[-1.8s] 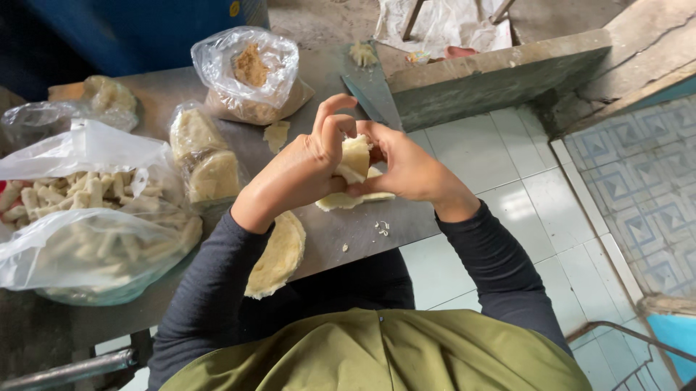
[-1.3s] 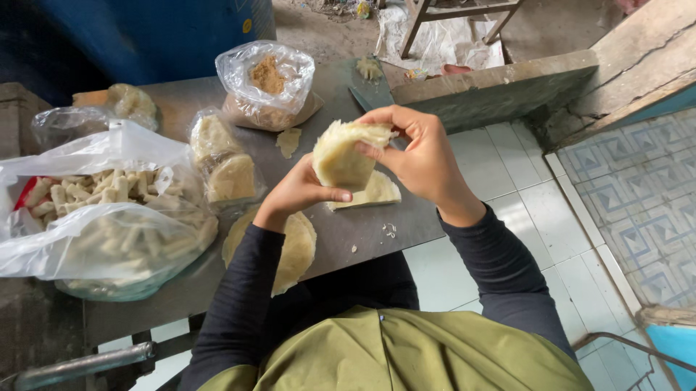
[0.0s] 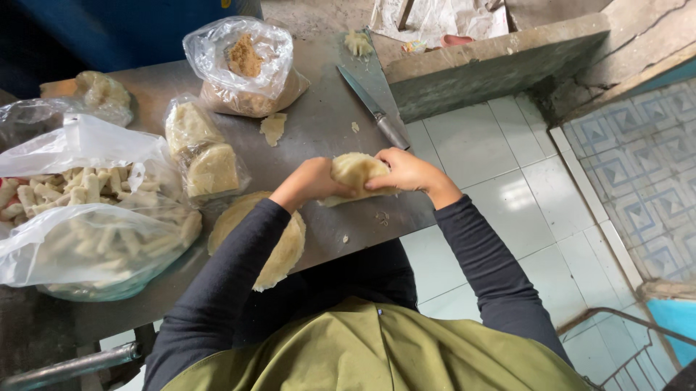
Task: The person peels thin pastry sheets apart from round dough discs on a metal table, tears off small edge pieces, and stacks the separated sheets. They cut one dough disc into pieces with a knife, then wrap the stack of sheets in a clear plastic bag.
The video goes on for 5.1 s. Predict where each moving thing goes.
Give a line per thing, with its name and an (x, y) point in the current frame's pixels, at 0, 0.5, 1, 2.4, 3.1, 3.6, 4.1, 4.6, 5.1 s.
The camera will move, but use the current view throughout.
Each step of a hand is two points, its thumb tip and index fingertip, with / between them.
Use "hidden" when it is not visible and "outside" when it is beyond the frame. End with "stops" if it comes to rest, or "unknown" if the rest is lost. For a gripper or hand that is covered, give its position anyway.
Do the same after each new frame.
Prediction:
stack of cut pastry sheets: (357, 176) (360, 173) (355, 163) (343, 168) (334, 161) (330, 155) (336, 162) stops
kitchen knife: (374, 109) (374, 109) (374, 109) (361, 175) (341, 165) (332, 153) (340, 167) (346, 167) (347, 170)
left hand: (352, 195)/(333, 176) (343, 188)/(341, 159) (335, 179)/(326, 157) (326, 181)/(372, 142) (309, 182)/(346, 155) (311, 176)/(344, 152) (311, 182)/(350, 156) stops
right hand: (368, 189)/(374, 169) (368, 184)/(364, 151) (369, 170)/(360, 150) (375, 206)/(371, 169) (361, 202)/(349, 166) (351, 195)/(338, 156) (368, 214)/(348, 174) (362, 209)/(353, 173) (365, 211)/(356, 177)

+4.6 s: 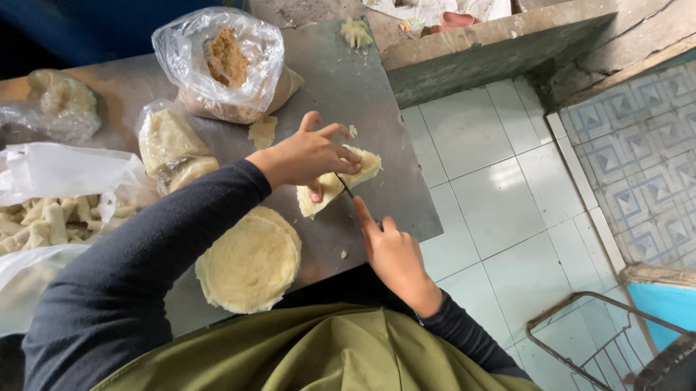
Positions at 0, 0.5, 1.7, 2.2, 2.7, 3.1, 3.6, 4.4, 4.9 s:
stack of cut pastry sheets: (340, 179) (342, 183) (343, 189) (343, 184) (335, 187) (345, 195) (352, 225) (364, 257) (320, 191)
kitchen knife: (350, 193) (352, 197) (372, 227) (375, 124) (351, 121) stops
left hand: (312, 204)/(356, 174) (313, 207)/(354, 176) (317, 213)/(358, 178) (324, 183)/(292, 157) (336, 193)/(304, 168) (335, 204)/(315, 188) (331, 205)/(326, 212) (328, 188)/(338, 206) (190, 238)/(191, 229)
right hand: (367, 234)/(358, 197) (370, 236)/(361, 201) (397, 270)/(385, 235) (388, 146)/(385, 116) (351, 180)/(346, 145) (365, 198)/(355, 177) (392, 230)/(361, 210) (379, 254)/(327, 209) (328, 182)/(317, 173)

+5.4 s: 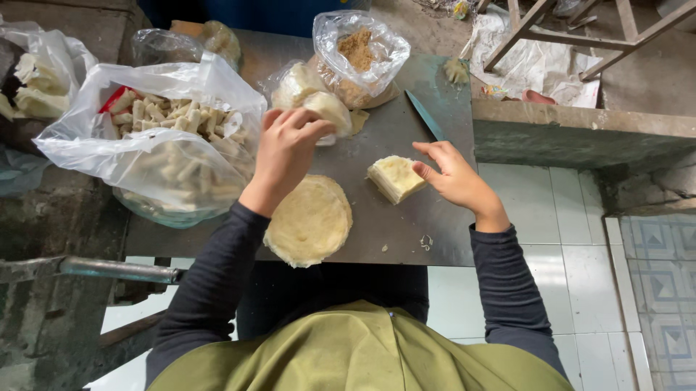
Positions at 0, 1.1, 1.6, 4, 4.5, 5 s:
stack of cut pastry sheets: (396, 178) (396, 178) (397, 171) (580, 241) (560, 243) (535, 240)
clear plastic bag of pastry pieces: (309, 101) (319, 114) (324, 165) (329, 93) (369, 105) (293, 99)
left hand: (317, 136)/(330, 134) (282, 64)/(279, 59) (309, 195)/(307, 188) (526, 77)/(542, 44) (408, 198)/(435, 147) (280, 97)/(279, 72)
right hand: (415, 167)/(414, 147) (378, 75)/(373, 78) (395, 178)/(404, 148) (635, 236)/(592, 197) (607, 241)/(574, 214) (582, 239)/(550, 214)

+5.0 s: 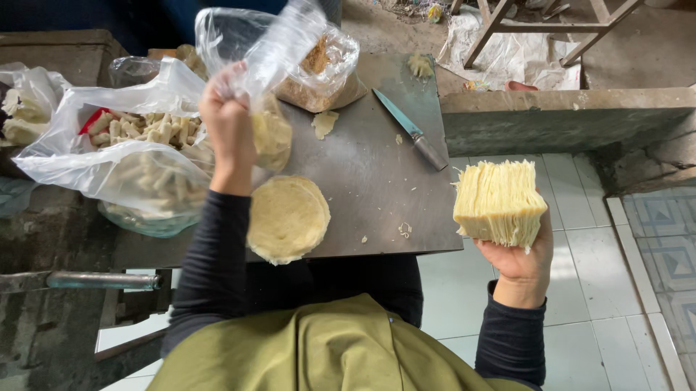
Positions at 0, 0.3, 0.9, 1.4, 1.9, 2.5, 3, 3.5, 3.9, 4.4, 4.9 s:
stack of cut pastry sheets: (498, 203) (502, 204) (483, 206) (462, 200) (468, 196) (454, 189) (453, 200) (425, 207) (394, 174) (352, 152) (339, 137)
clear plastic bag of pastry pieces: (259, 98) (268, 119) (279, 155) (267, 112) (194, 58) (250, 84) (307, 156) (306, 152) (303, 150) (308, 153) (309, 151)
left hand: (244, 96)/(240, 72) (236, 69)/(244, 41) (268, 184)/(252, 163) (250, 105)/(246, 88) outside (228, 54)/(233, 25) (386, 234)/(367, 194) (402, 164)/(398, 171) (411, 187)/(408, 163) (415, 194)/(418, 173) (419, 192)/(420, 165)
right hand: (544, 196)/(512, 178) (546, 196)/(513, 178) (522, 194)/(498, 182) (497, 186)/(471, 175) (505, 185)/(479, 174) (488, 176)/(465, 166) (487, 186)/(463, 176) (448, 193)/(418, 185) (408, 178)/(394, 172) (360, 148)/(369, 140) (346, 128)/(349, 132)

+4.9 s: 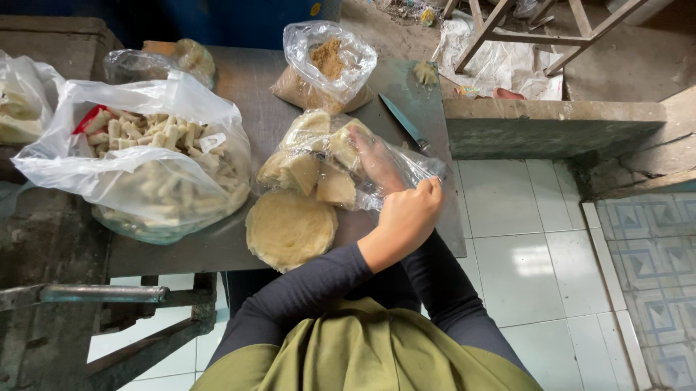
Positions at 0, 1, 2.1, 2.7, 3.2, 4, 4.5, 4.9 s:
stack of cut pastry sheets: (350, 147) (309, 95) hidden hidden hidden hidden hidden hidden
clear plastic bag of pastry pieces: (326, 163) (293, 111) (253, 117) (235, 91) (241, 96) (259, 119) (265, 124) (265, 124)
thin round pastry sheet: (290, 228) (290, 228) (290, 228) (290, 228) (290, 228) (290, 228) (289, 214) (305, 192)
left hand: (434, 207)/(436, 180) (270, 61)/(274, 50) (233, 70)/outside (241, 137)/(245, 128) (236, 175)/(231, 149) (253, 232)/(237, 209) (250, 241)/(240, 223) (258, 244)/(252, 217)
right hand: (359, 139)/(359, 141) (301, 174)/(305, 130) (291, 178)/(292, 141) (244, 136)/(215, 106) (254, 155)/(222, 116) (304, 119)/(299, 118) (289, 244)/(283, 231) (335, 186)/(322, 185)

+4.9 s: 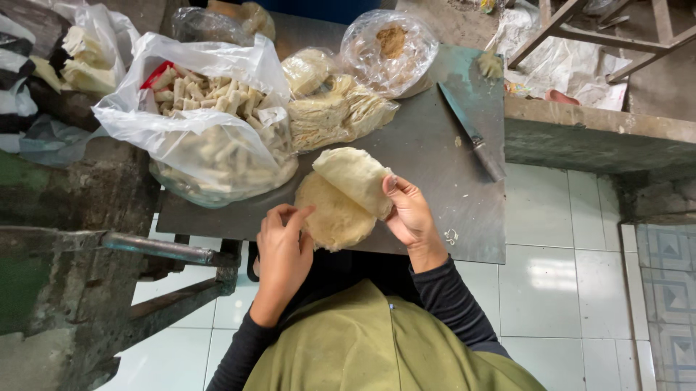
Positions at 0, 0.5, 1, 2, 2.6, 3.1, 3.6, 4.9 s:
thin round pastry sheet: (355, 179) (377, 196) (330, 189) (368, 208) (392, 167) (410, 215) (403, 207) (396, 173)
left hand: (310, 227)/(307, 200) (343, 198)/(358, 192) (317, 197)/(324, 182) (348, 213)/(356, 196) (342, 195)/(341, 176) (362, 190)/(364, 175) (381, 203)/(384, 186) (384, 188)/(399, 180)
right hand: (391, 180)/(378, 177) (412, 237)/(409, 212) (507, 195)/(545, 187) (386, 206)/(383, 158) (430, 163)/(432, 154) (447, 212)/(445, 204) (437, 199)/(430, 191) (402, 208)/(406, 195)

